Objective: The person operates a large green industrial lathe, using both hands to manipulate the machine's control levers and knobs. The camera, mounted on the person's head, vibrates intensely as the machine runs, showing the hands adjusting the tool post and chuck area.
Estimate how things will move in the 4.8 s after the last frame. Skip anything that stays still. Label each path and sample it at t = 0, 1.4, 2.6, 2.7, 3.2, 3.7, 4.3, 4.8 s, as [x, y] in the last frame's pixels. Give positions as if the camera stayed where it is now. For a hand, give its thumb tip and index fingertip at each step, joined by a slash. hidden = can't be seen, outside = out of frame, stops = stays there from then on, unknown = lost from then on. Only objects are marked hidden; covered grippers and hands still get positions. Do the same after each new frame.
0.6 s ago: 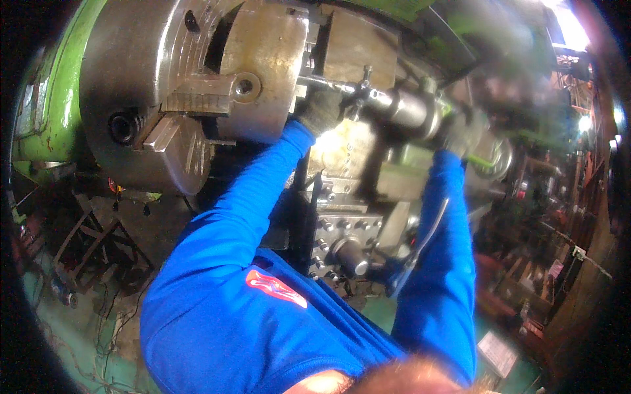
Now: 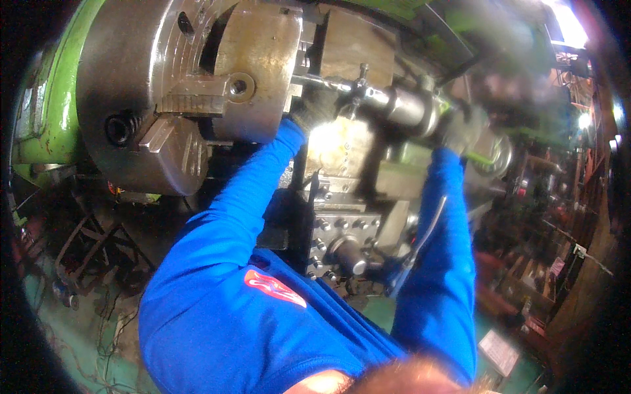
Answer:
metal tap wrench with tap: [359, 90] [349, 87] [354, 88] [355, 86] [345, 85] [356, 89] stops
left hand: [349, 104]/[337, 93] [331, 108]/[332, 101] [327, 117]/[331, 108] [332, 93]/[336, 91] [337, 91]/[339, 88] [343, 83]/[347, 94] [336, 120]/[331, 105] [418, 163]/[430, 121]
right hand: [458, 111]/[460, 102] [456, 101]/[460, 98] [445, 93]/[452, 90] [447, 95]/[455, 91] [450, 100]/[455, 96] [459, 112]/[465, 101] [473, 114]/[478, 108] [503, 161]/[498, 147]

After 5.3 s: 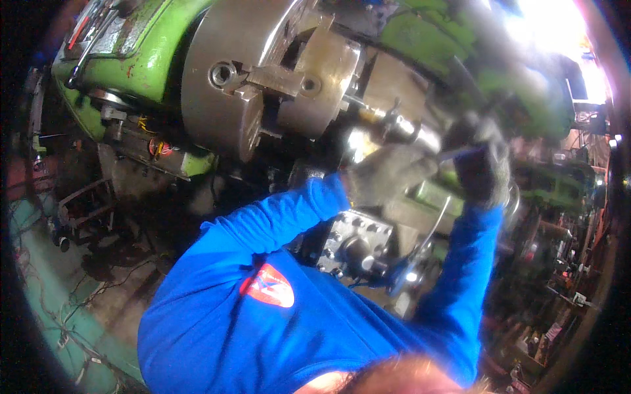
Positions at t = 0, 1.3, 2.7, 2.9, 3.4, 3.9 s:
left hand: [432, 173]/[435, 165] [370, 132]/[371, 127] [171, 41]/[182, 21] [171, 44]/[185, 23] [172, 45]/[184, 25] [168, 49]/[179, 30]
right hand: [473, 137]/[466, 128] [406, 96]/[392, 91] [401, 105]/[394, 102] [403, 112]/[396, 104] [404, 109]/[397, 105] [399, 111]/[396, 106]

